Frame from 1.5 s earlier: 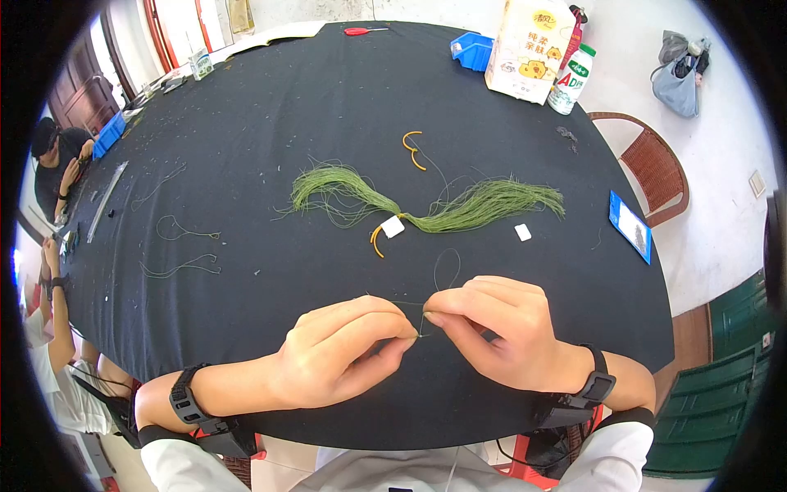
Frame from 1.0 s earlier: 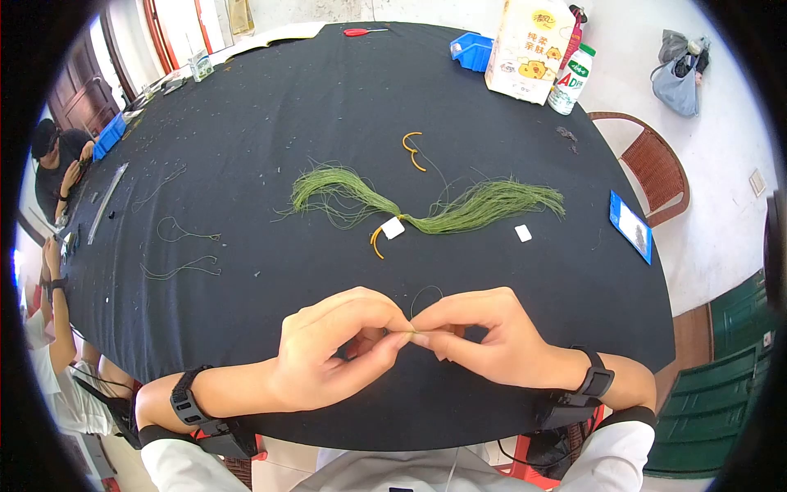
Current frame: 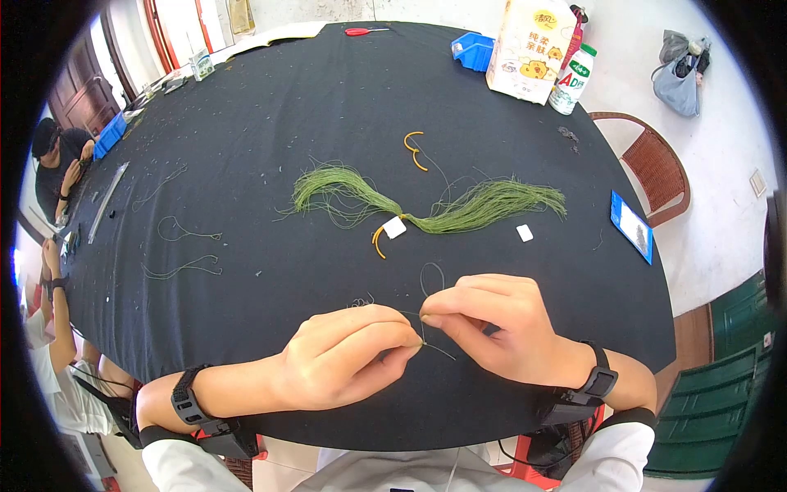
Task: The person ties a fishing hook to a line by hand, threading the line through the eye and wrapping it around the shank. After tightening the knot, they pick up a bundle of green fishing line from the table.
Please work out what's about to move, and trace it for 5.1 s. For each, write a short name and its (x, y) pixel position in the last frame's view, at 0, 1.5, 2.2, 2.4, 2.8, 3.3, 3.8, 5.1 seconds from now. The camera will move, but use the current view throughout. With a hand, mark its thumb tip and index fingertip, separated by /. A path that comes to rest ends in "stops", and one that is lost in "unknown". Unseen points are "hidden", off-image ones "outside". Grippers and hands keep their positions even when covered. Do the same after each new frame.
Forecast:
single strand of green fishing line: (425, 293) (429, 301) (419, 303) (436, 313) (429, 314) (419, 311) (435, 311) (451, 317)
small metal fishing hook: (423, 342) (428, 344) (415, 330) (418, 328) (428, 350) (421, 331) (418, 325) (424, 339)
left hand: (402, 347)/(412, 336) (406, 350)/(414, 338) (395, 339)/(404, 326) (395, 335)/(407, 325) (402, 349)/(412, 342) (395, 339)/(410, 329) (394, 332)/(403, 321) (398, 348)/(408, 336)
right hand: (438, 318)/(431, 308) (435, 321)/(435, 305) (425, 346)/(419, 339) (426, 360)/(424, 353) (442, 328)/(443, 312) (430, 328)/(422, 315) (423, 355)/(423, 346) (440, 354)/(443, 349)

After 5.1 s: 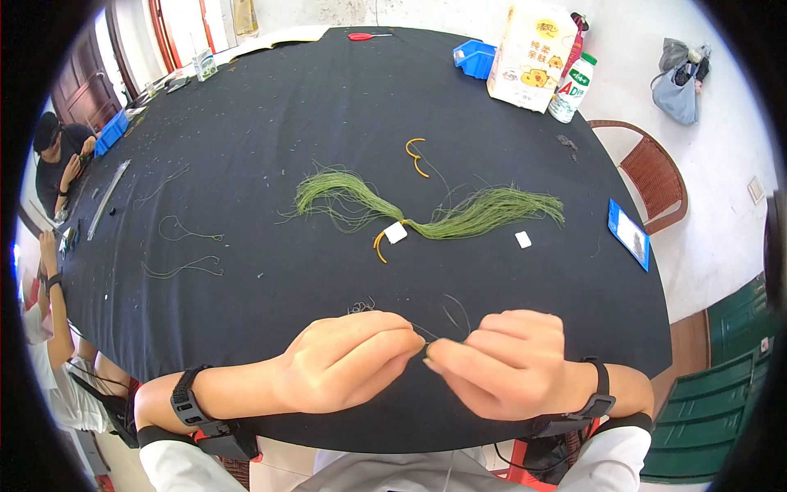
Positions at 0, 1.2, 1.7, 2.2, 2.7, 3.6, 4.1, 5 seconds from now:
single strand of green fishing line: (453, 320) (445, 324) (425, 321) (434, 343) (448, 327) (444, 307) (459, 325) (499, 265)
small metal fishing hook: (425, 342) (424, 336) (426, 348) (432, 345) (442, 331) (444, 339) hidden hidden
left hand: (400, 351)/(410, 338) (398, 346)/(411, 334) (401, 351)/(411, 344) (405, 343)/(415, 339) (415, 335)/(427, 329) (426, 342)/(437, 335) (426, 338)/(439, 324) (427, 344)/(436, 325)
right hand: (441, 356)/(445, 352) (434, 363)/(434, 356) (435, 334)/(433, 321) (427, 330)/(419, 334) (496, 279)/(478, 283) (455, 343)/(439, 344) (499, 317)/(476, 319) (566, 222)/(547, 223)

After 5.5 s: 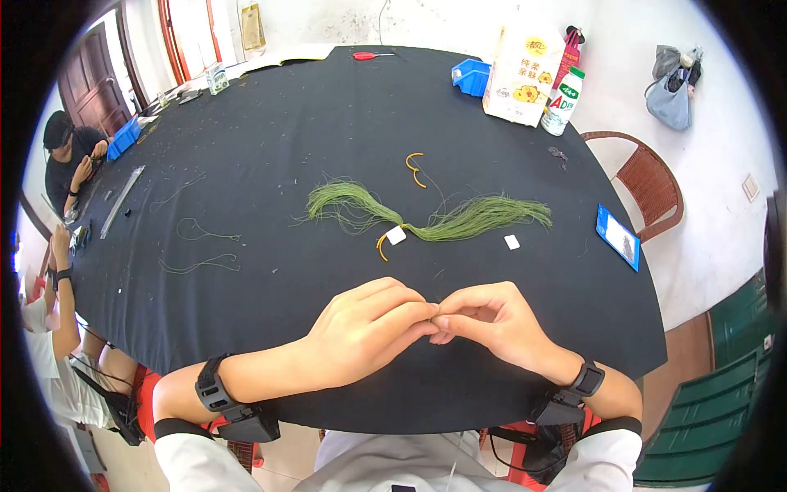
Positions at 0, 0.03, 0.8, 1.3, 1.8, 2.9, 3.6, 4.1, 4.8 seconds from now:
single strand of green fishing line: (438, 307) (438, 307) (443, 296) (498, 249) (514, 245) (480, 266) (482, 267) (484, 269) (474, 297)
small metal fishing hook: hidden hidden (427, 311) (421, 306) (424, 305) (433, 317) (431, 316) (431, 325) (424, 356)
left hand: (426, 333)/(428, 311) (426, 333)/(428, 311) (416, 312)/(414, 305) (415, 305)/(408, 305) (417, 308)/(413, 304) (416, 319)/(423, 307) (409, 316)/(421, 308) (412, 325)/(421, 317) (413, 382)/(418, 377)
right hand: (442, 322)/(427, 319) (442, 322)/(427, 319) (477, 271)/(460, 281) (597, 178)/(586, 172) (618, 178)/(611, 174) (447, 316)/(438, 316) (446, 319)/(432, 316) (447, 324)/(432, 326) (536, 229)/(542, 229)

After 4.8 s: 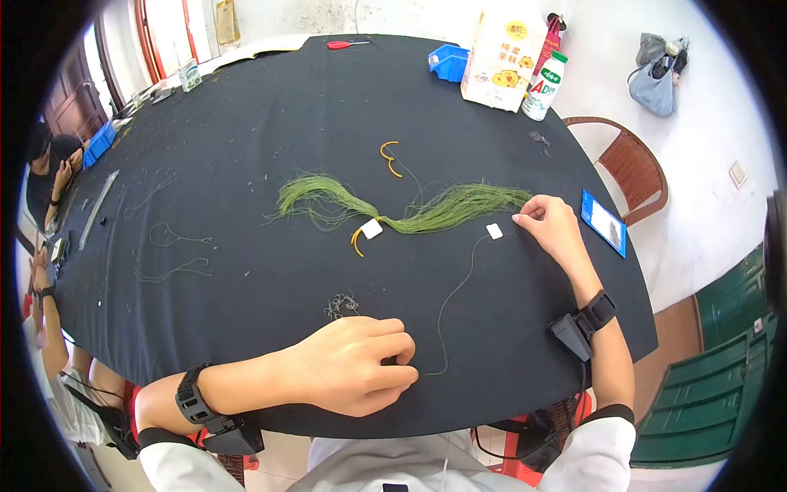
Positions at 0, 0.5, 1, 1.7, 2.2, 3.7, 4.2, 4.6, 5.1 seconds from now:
single strand of green fishing line: (456, 289) (458, 289) (460, 288) (435, 335) (438, 340) (439, 335) (440, 340) (445, 348) (446, 352)
small metal fishing hook: (407, 357) (404, 380) stops
left hand: (397, 385)/(401, 380) (400, 344)/(404, 338) (385, 306)/(386, 300) (393, 327)/(396, 310) (393, 323)/(398, 312) (360, 302)/(363, 291) (362, 301)/(362, 292) (378, 318)/(380, 307) (384, 326)/(389, 314)
right hand: (519, 217)/(526, 216) (517, 215)/(520, 215) (512, 218)/(514, 216) (425, 315)/(428, 308) (419, 319)/(420, 310) (419, 305)/(419, 306) (415, 306)/(415, 307) (412, 310)/(406, 311) (409, 321)/(407, 313)

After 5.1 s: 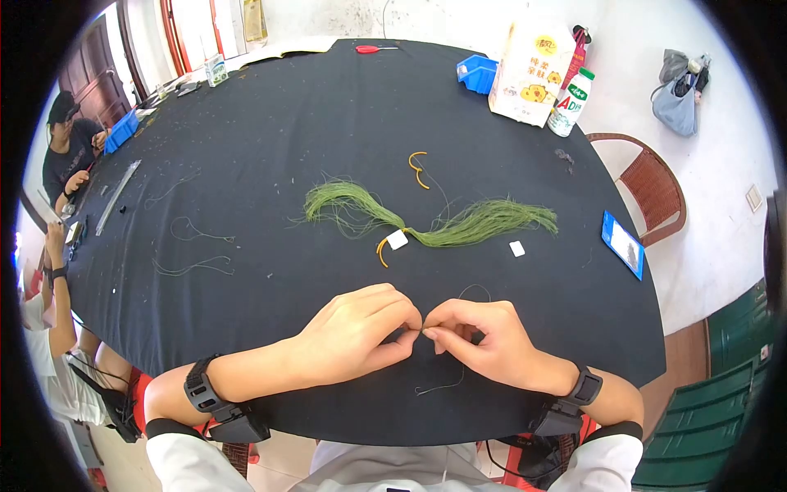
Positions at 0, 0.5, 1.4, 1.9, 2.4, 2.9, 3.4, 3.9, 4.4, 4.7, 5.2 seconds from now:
single strand of green fishing line: (464, 367) (463, 367) (466, 365) (467, 361) (467, 362) (466, 367) (462, 309) (439, 305) (449, 341) (437, 324) (430, 318)
small metal fishing hook: (421, 330) (423, 329) (425, 332) (426, 336) (428, 335) (424, 329) (413, 309) (417, 307) (431, 321) (433, 331) (420, 319)
left hand: (405, 338)/(411, 327) (411, 335)/(415, 324) (411, 338)/(419, 330) (412, 341)/(422, 331) (414, 343)/(422, 330) (408, 333)/(417, 324) (403, 313)/(402, 307) (406, 307)/(415, 308) (418, 321)/(430, 329) (416, 327)/(429, 337) (407, 315)/(415, 321)
right hand: (430, 335)/(429, 326) (435, 337)/(433, 327) (437, 337)/(432, 332) (440, 333)/(427, 338) (439, 336)/(431, 338) (435, 337)/(429, 330) (423, 393)/(420, 382) (436, 351)/(430, 343) (449, 321)/(442, 312) (448, 320)/(443, 309) (445, 331)/(445, 323)

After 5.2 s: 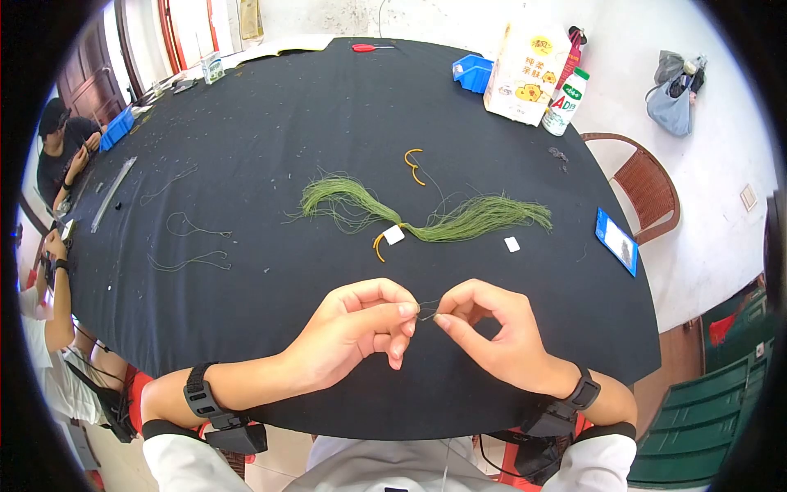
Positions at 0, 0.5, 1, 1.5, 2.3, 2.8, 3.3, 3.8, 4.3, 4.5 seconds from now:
small metal fishing hook: (418, 310) (421, 317) (421, 317) (424, 325) (425, 323) (422, 325) (425, 328) (423, 322) (416, 309) (417, 312)
left hand: (405, 306)/(413, 313) (409, 314)/(417, 319) (412, 315)/(415, 319) (415, 324)/(415, 328) (416, 327)/(419, 324) (415, 328)/(421, 327) (417, 329)/(422, 331) (414, 316)/(421, 325) (404, 316)/(410, 309) (404, 318)/(407, 312)
right hand: (443, 323)/(442, 315) (431, 336)/(421, 323) (440, 328)/(439, 321) (443, 327)/(444, 321) (445, 330)/(442, 322) (447, 329)/(443, 323) (452, 314)/(447, 296) (439, 323)/(426, 327) (429, 341)/(420, 341) (431, 343)/(426, 339)

